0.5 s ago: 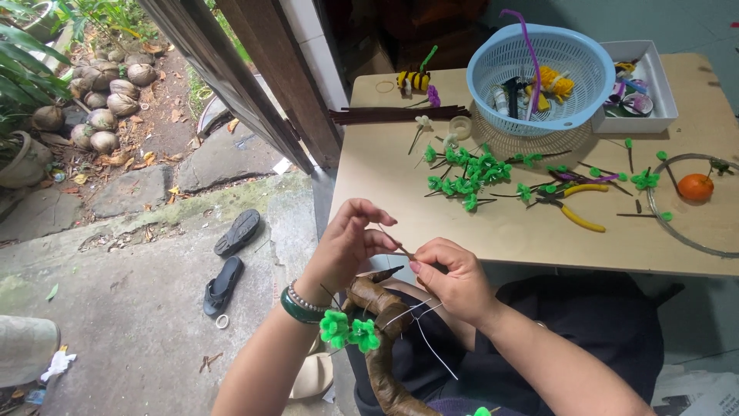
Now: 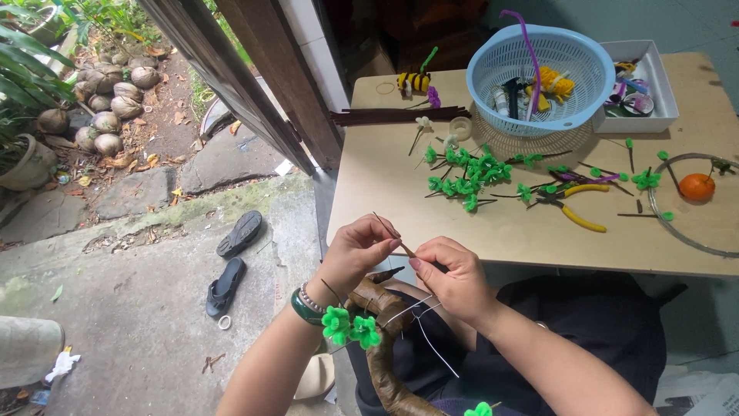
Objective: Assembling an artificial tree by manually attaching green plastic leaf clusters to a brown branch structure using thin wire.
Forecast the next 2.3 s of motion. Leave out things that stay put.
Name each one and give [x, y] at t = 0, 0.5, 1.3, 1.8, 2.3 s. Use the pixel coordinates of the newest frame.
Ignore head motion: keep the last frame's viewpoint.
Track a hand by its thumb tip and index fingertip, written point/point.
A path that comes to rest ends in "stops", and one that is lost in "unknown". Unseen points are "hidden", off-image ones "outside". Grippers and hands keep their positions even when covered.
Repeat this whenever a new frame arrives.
right hand: [412, 260]/[412, 269] [417, 255]/[420, 222] [412, 257]/[412, 255] [420, 256]/[419, 252] [414, 255]/[411, 254]

